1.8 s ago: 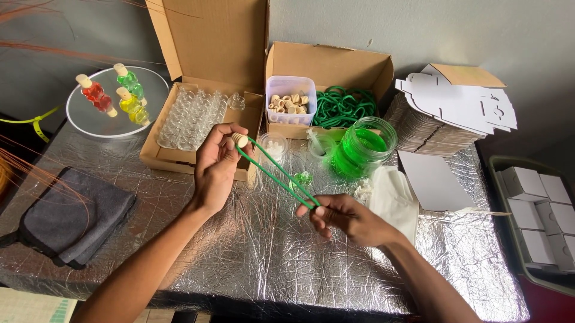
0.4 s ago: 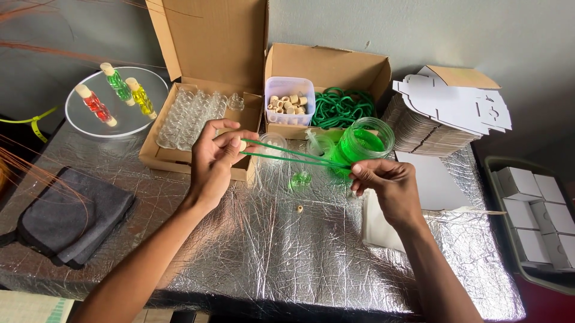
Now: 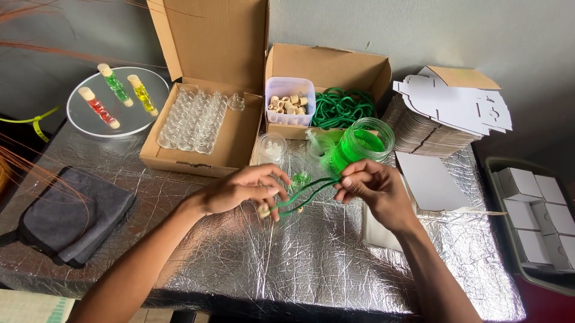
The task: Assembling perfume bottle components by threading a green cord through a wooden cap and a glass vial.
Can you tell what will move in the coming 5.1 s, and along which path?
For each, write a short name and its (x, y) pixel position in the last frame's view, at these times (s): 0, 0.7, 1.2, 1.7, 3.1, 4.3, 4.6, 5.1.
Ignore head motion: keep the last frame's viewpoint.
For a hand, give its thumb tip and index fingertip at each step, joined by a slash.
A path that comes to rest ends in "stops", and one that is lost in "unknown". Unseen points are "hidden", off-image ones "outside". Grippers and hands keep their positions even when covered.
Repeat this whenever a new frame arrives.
green cord: (305, 194) (289, 244) (278, 236) (269, 232) (279, 229) stops
wooden bottle cap: (263, 211) (264, 247) (255, 247) (252, 244) (256, 242) stops
left hand: (275, 188)/(291, 187) (308, 208)/(316, 212) (302, 207)/(307, 211) (297, 201)/(304, 197) (300, 203)/(306, 202) (300, 205)/(305, 205) (299, 202)/(304, 202) (300, 207)/(306, 206)
right hand: (343, 183)/(341, 176) (310, 211)/(307, 211) (313, 203)/(308, 206) (322, 194)/(316, 186) (311, 202)/(307, 199) (311, 200)/(306, 199) (310, 203)/(306, 192) (308, 204)/(306, 202)

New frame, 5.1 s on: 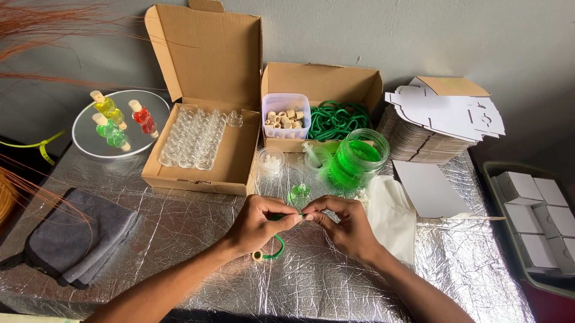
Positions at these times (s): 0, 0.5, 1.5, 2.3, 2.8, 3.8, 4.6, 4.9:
small wooden bead: hidden hidden hidden (305, 211) (303, 216) (299, 221) (302, 220) (303, 214)
left hand: (298, 219)/(304, 218) (305, 218)/(306, 214) (292, 215)/(299, 214) (293, 217)/(300, 214) (293, 220)/(299, 218) (297, 223)/(294, 208) (300, 219)/(299, 201) (301, 219)/(306, 215)

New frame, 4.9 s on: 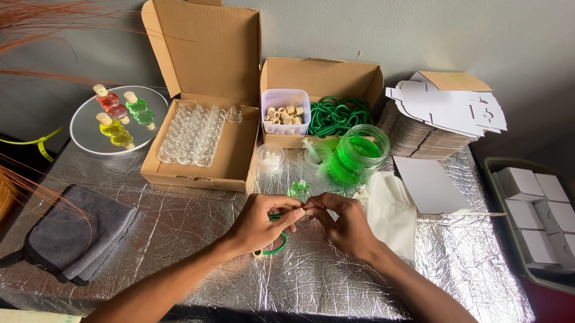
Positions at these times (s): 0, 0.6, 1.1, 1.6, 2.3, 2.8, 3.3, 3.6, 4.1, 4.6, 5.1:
green cord: (283, 239) (309, 200) (322, 192) (349, 189) (324, 204) (302, 229) (319, 242) (322, 244) (334, 254) (336, 239) (334, 239)
wooden bottle cap: (259, 252) (269, 243) hidden hidden hidden (283, 211) (294, 213) (296, 209) (303, 214) (323, 184) (319, 188)
small wooden bead: (303, 210) (296, 208) (291, 210) (295, 212) (279, 189) (293, 208) (302, 211) (303, 209) hidden hidden hidden
left hand: (301, 215)/(306, 211) (293, 215)/(297, 207) (291, 215)/(299, 208) (295, 218)/(303, 212) (280, 196)/(287, 192) (288, 215)/(299, 207) (299, 225)/(302, 207) (300, 218)/(308, 198) (299, 219)/(315, 200) (296, 207)/(296, 191) (295, 210)/(297, 204)
right hand: (307, 212)/(302, 210) (339, 186)/(336, 185) (359, 172)/(354, 175) (414, 162)/(407, 166) (366, 181)/(358, 183) (326, 214)/(307, 203) (303, 218)/(299, 206) (305, 218)/(302, 213) (296, 223)/(299, 210) (322, 190)/(319, 181) (321, 194)/(317, 182)

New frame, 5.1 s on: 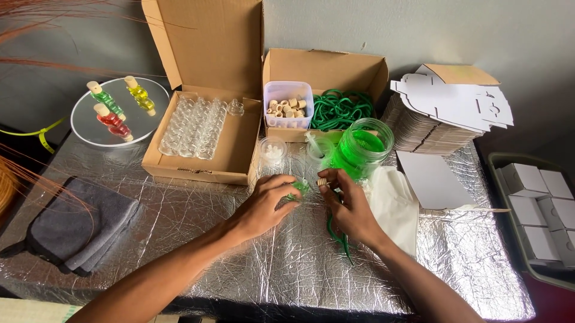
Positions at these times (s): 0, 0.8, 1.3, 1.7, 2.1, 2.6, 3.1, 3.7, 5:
green cord: (336, 233) (334, 235) (334, 238) (333, 237) (335, 232) (333, 238) (334, 230) (324, 238) (331, 238)
wooden bottle cap: (322, 182) (316, 185) (313, 188) (312, 192) (310, 195) (312, 192) (305, 197) (306, 189) (315, 197)
left hand: (296, 204)/(299, 198) (292, 189)/(299, 178) (293, 190)/(301, 179) (292, 187)/(296, 173) (288, 183)/(294, 182) (297, 202)/(295, 187) (300, 201)/(300, 191) (292, 187)/(290, 174) (289, 187)/(300, 175)
right hand: (323, 188)/(320, 176) (320, 189)/(315, 177) (313, 194)/(311, 182) (310, 202)/(311, 189) (307, 203)/(308, 191) (311, 198)/(307, 191) (317, 184)/(301, 192) (307, 208)/(302, 179) (315, 192)/(309, 203)

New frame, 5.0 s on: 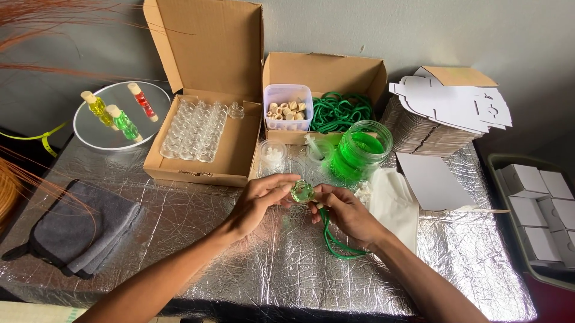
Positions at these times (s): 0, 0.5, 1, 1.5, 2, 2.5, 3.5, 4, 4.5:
green cord: (331, 240) (339, 232) (346, 242) (338, 234) (326, 209) (339, 239) (328, 219) (322, 209) (326, 207)
wooden bottle cap: (314, 198) (312, 198) (303, 199) (302, 201) (302, 198) (311, 200) (311, 206) stops
small glass vial of green liquid: (302, 192) (298, 194) (288, 199) (286, 199) (286, 197) (296, 199) (301, 213) (298, 207) (297, 204)
left hand: (288, 189)/(299, 177) (296, 201)/(300, 189) (299, 207)/(300, 193) (300, 206)/(303, 195) (299, 208)/(299, 194) (295, 209)/(300, 191) (301, 211)/(306, 194) (301, 216)/(303, 185) (300, 214)/(298, 181)
right hand: (314, 194)/(309, 205) (318, 184)/(305, 203) (306, 201)/(304, 199) (311, 200)/(306, 202) (304, 211)/(301, 190) (310, 206)/(309, 201) (314, 208)/(311, 207) (313, 213)/(308, 203) (309, 215)/(307, 197)

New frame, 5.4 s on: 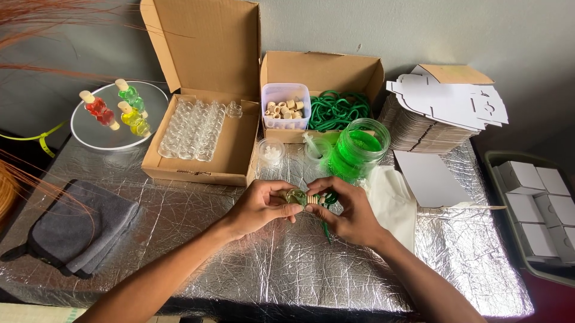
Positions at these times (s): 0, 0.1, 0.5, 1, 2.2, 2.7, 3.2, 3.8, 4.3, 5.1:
green cord: (326, 220) (327, 220) (329, 220) (325, 221) (321, 225) (323, 223) (323, 223) (326, 222) (336, 220) (331, 209)
wooden bottle cap: (312, 199) (312, 199) (311, 196) (311, 197) (310, 207) (312, 204) (313, 208) (315, 205) (305, 208) (305, 214)
small wooden bead: hidden hidden (321, 196) (320, 197) hidden (321, 203) (323, 203) (323, 201) (311, 200) (308, 205)
small glass vial of green liquid: (296, 198) (297, 199) (296, 195) (296, 197) (296, 207) (295, 205) (297, 210) (299, 207) (296, 214) (295, 217)
left hand: (300, 210)/(305, 199) (300, 212)/(305, 197) (299, 208)/(302, 192) (299, 208)/(302, 190) (305, 224)/(303, 216) (305, 222)/(303, 213) (307, 227)/(304, 215) (311, 239)/(311, 189) (306, 224)/(306, 198) (308, 227)/(307, 212)
right hand: (307, 209)/(306, 189) (308, 210)/(310, 182) (306, 214)/(308, 182) (309, 200)/(304, 201) (307, 207)/(317, 222) (324, 189)/(316, 212) (312, 205)/(319, 220) (310, 202)/(317, 216) (317, 189)/(320, 209) (312, 192)/(312, 197)

